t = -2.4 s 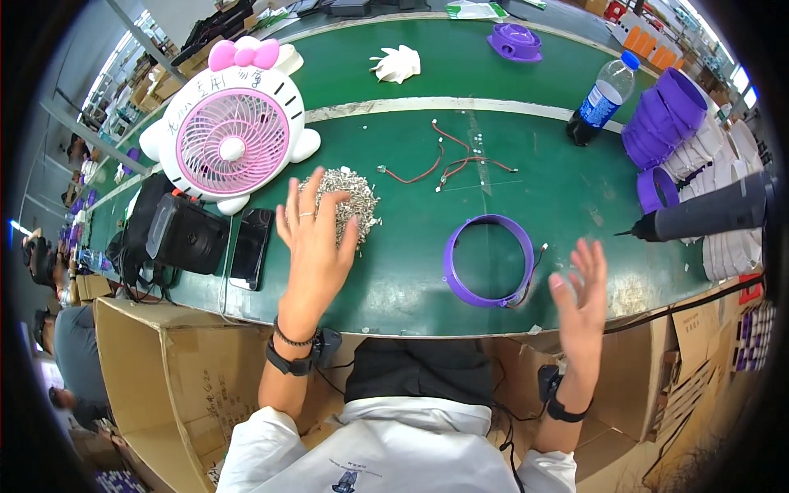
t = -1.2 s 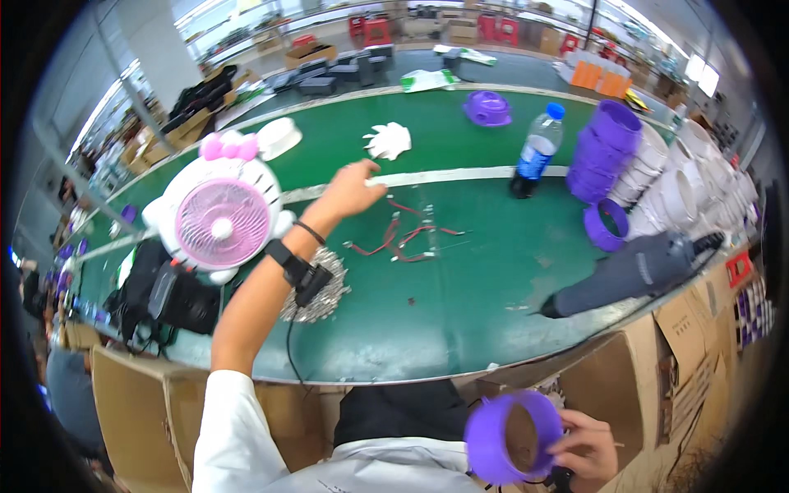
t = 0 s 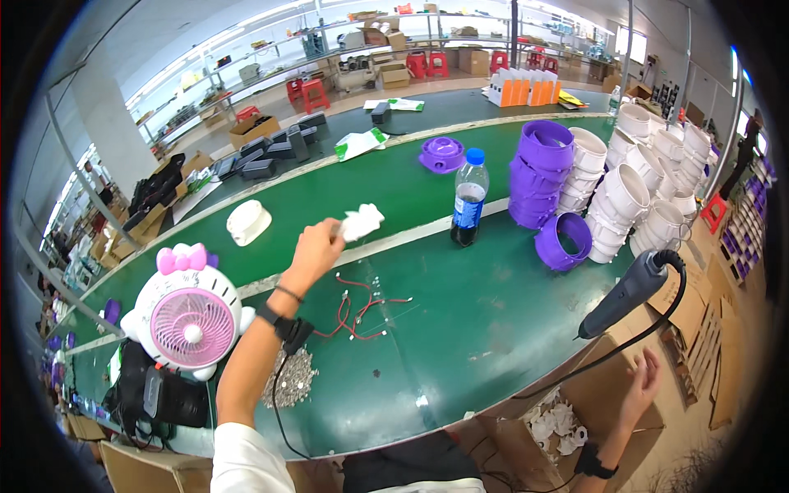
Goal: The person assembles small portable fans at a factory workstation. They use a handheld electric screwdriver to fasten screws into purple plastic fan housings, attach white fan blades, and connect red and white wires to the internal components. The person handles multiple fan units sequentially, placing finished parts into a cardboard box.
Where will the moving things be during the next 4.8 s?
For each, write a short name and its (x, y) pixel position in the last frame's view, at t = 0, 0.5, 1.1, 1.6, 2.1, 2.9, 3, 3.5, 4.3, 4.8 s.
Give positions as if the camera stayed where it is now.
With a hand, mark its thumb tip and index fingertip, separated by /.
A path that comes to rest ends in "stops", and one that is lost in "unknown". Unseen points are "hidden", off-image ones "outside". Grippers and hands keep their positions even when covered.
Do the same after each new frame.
white fan blade: (361, 222) (543, 491) hidden hidden hidden hidden hidden hidden hidden hidden
red wire with small circuit board: (335, 328) (335, 328) (335, 328) (335, 328) (335, 328) (335, 328) (335, 328) (355, 320) (356, 311) (357, 319)
left hand: (340, 236)/(337, 226) (528, 471)/(536, 458) (386, 434)/(388, 447) (327, 389)/(329, 378) (350, 386)/(349, 394) (364, 394)/(363, 380) (359, 388)/(358, 370) (347, 341)/(343, 324) (331, 326)/(332, 322) (343, 333)/(344, 333)
right hand: (643, 363)/(648, 351) (677, 405)/(678, 392) (578, 405)/(572, 405) (457, 382)/(457, 376) (471, 371)/(468, 364) (464, 374)/(464, 362) (457, 376)/(456, 363) (380, 347)/(370, 319) (394, 288)/(395, 286) (386, 309)/(384, 308)

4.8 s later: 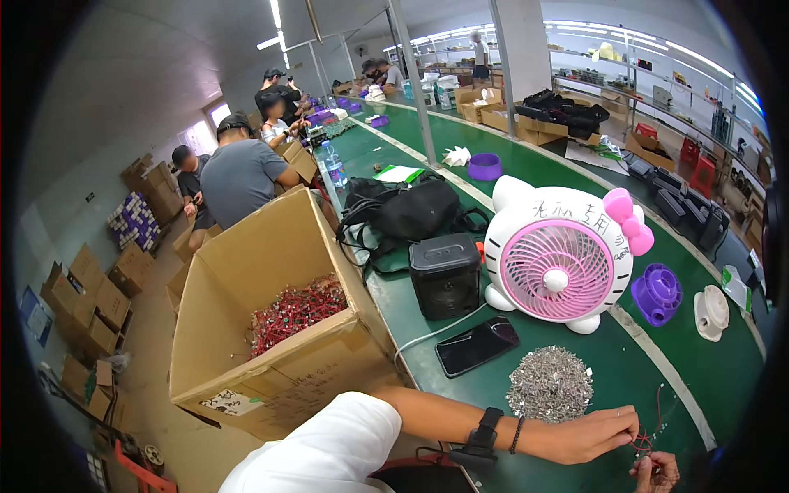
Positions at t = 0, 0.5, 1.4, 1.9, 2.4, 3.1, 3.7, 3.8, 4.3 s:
red wire with small circuit board: (640, 444) (639, 449) (611, 470) (598, 480) (616, 468) (627, 442) (631, 437) (624, 437) (606, 471)
left hand: (625, 441)/(624, 440) (624, 448)/(621, 444) (621, 452)/(618, 446) (615, 461)/(616, 451) (614, 451)/(618, 440) (621, 417)/(621, 412) (618, 415)/(623, 413) (620, 408)/(620, 415) (619, 427)/(622, 428)
right hand: (649, 460)/(647, 455) (653, 462)/(652, 457) (627, 469)/(631, 466) (606, 473)/(612, 465) (637, 463)/(640, 457) (634, 469)/(655, 457) (639, 460)/(652, 449) (628, 462)/(638, 449) (645, 461)/(654, 448)

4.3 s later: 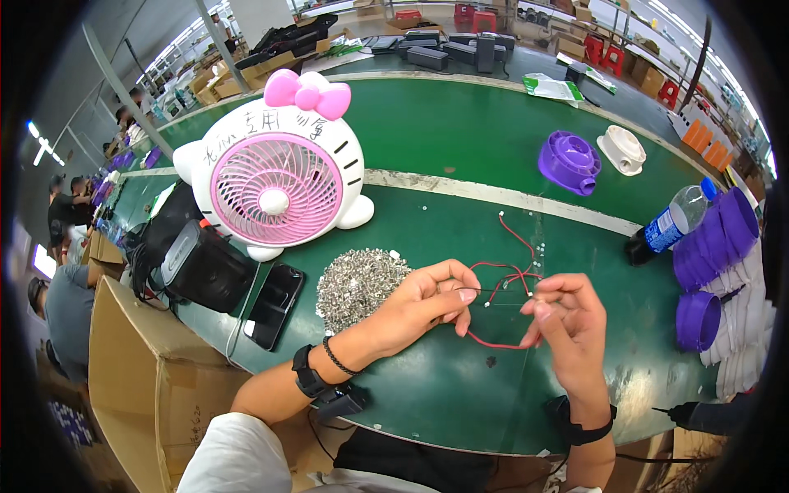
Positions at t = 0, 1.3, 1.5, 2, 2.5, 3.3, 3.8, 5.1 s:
purple ring housing: hidden hidden hidden hidden hidden (376, 127) (563, 203) (506, 361)
dark gray electric screwdriver: (713, 415) (713, 415) (713, 415) (713, 415) (713, 415) (713, 415) hidden (618, 414)
red wire with small circuit board: (496, 345) (524, 325) (527, 325) (503, 283) (495, 267) (489, 274) stops
left hand: (470, 292)/(477, 289) (506, 323)/(506, 315) (503, 322)/(501, 313) (471, 277)/(474, 267) (449, 251)/(457, 237) (417, 122)/(381, 104) (535, 240)/(504, 205) (498, 401)/(503, 389)
right hand: (541, 306)/(541, 286) (528, 324)/(520, 313) (528, 325)/(523, 310) (529, 320)/(533, 314) (536, 312)/(539, 299) (585, 451)/(602, 438) unknown

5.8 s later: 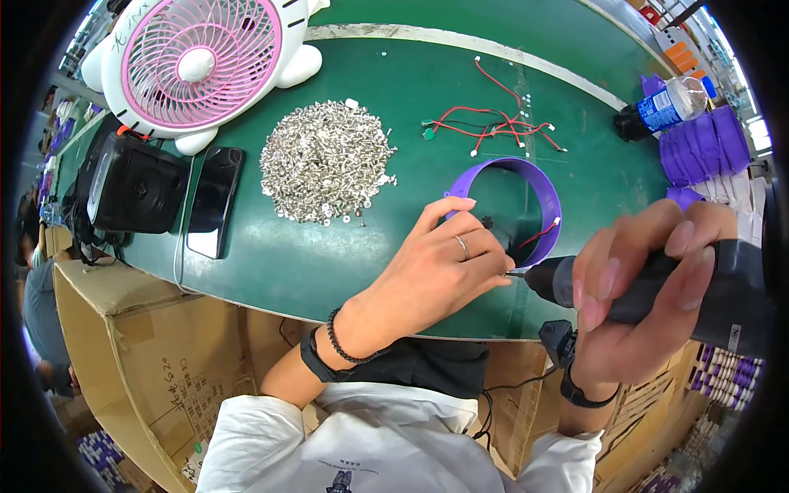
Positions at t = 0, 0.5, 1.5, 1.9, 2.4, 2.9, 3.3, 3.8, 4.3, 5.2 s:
purple ring housing: (505, 212) (508, 212) (506, 213) (499, 205) (505, 209) (517, 210) (643, 247) (573, 448) (710, 251) (705, 215)
white fan blade: hidden outside outside outside outside outside outside (439, 2) (539, 3) hidden
dark gray electric screwdriver: (666, 290) (688, 318) (676, 282) (686, 282) (708, 259) (736, 273) stops
left hand: (499, 284)/(507, 266) (503, 284)/(509, 270) (493, 280)/(501, 254) (495, 274)/(504, 252) (404, 209)/(402, 166) (476, 300)/(492, 292) (498, 182)/(514, 151) (424, 19)/(413, 13) (474, 20)/(449, 26) (488, 428)/(484, 417)
right hand: (716, 253)/(674, 229) (740, 305)/(709, 259) (689, 238)/(657, 205) (693, 236)/(668, 201) (702, 236)/(722, 189) (528, 263)/(546, 246) (616, 315)/(639, 310) (588, 466)/(596, 457) (701, 253)/(708, 254) (595, 393)/(598, 379)

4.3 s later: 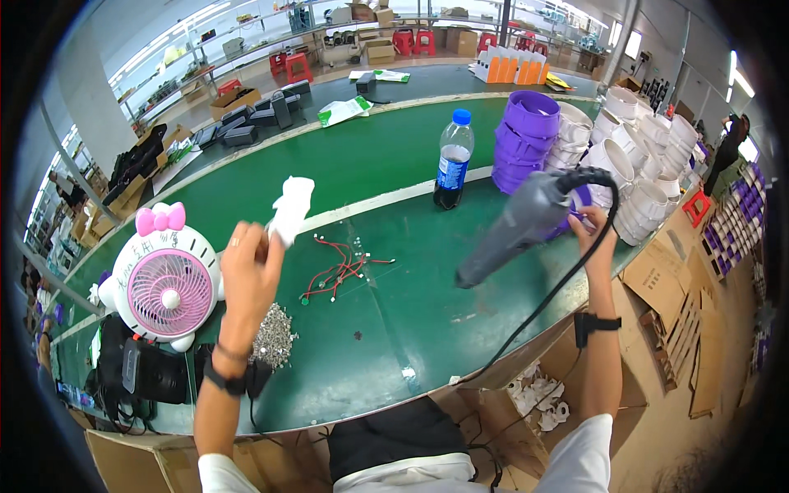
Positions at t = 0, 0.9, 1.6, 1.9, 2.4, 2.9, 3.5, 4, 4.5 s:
purple ring housing: (570, 212) (536, 198) stops
red wire with small circuit board: (324, 282) (324, 282) (324, 282) (324, 282) (324, 282) (324, 282) (324, 282) (324, 282) (302, 290)
left hand: (274, 237)/(264, 250) (432, 462)/(425, 456) (448, 447)/(441, 443) (370, 419)/(358, 426) (292, 308)/(297, 321) (295, 333)/(289, 337) (295, 331)/(302, 346) (311, 334)/(313, 335) (303, 325)/(306, 324)
right hand: (573, 217)/(583, 210) (483, 400)/(493, 388) (481, 396)/(485, 392) (421, 396)/(421, 388) (296, 284)/(303, 280) (299, 315)/(302, 308) (303, 307)/(307, 304) (315, 287)/(317, 277) (343, 286)/(339, 277)

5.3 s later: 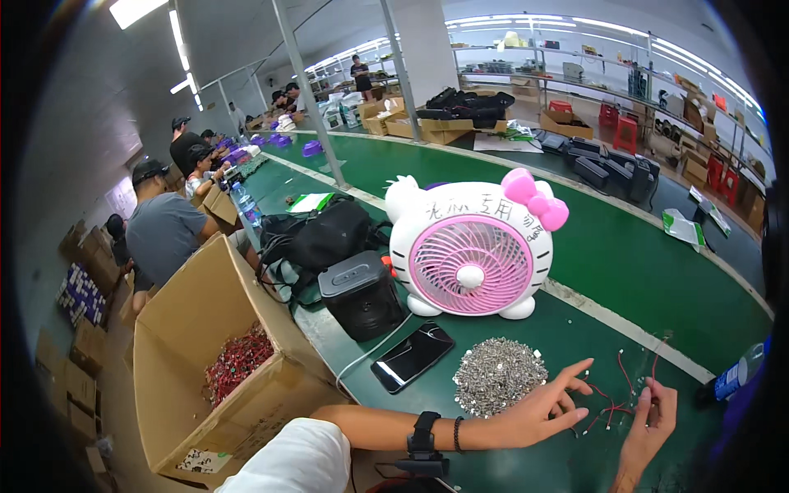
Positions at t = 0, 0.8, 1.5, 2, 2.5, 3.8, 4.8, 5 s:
red wire with white connector: (652, 373) (603, 418) hidden hidden (615, 422) (525, 448) (602, 411) (611, 416)
left hand: (581, 414)/(586, 358) (587, 397)/(584, 416) (591, 430)/(593, 425) (591, 438)/(589, 439) (587, 455)/(586, 455) (549, 415)/(540, 432) (552, 424)/(541, 435) (554, 432)/(543, 442)
right hand: (649, 392)/(649, 382) (604, 429)/(625, 400) (599, 428)/(604, 421) (608, 427)/(611, 423) unknown

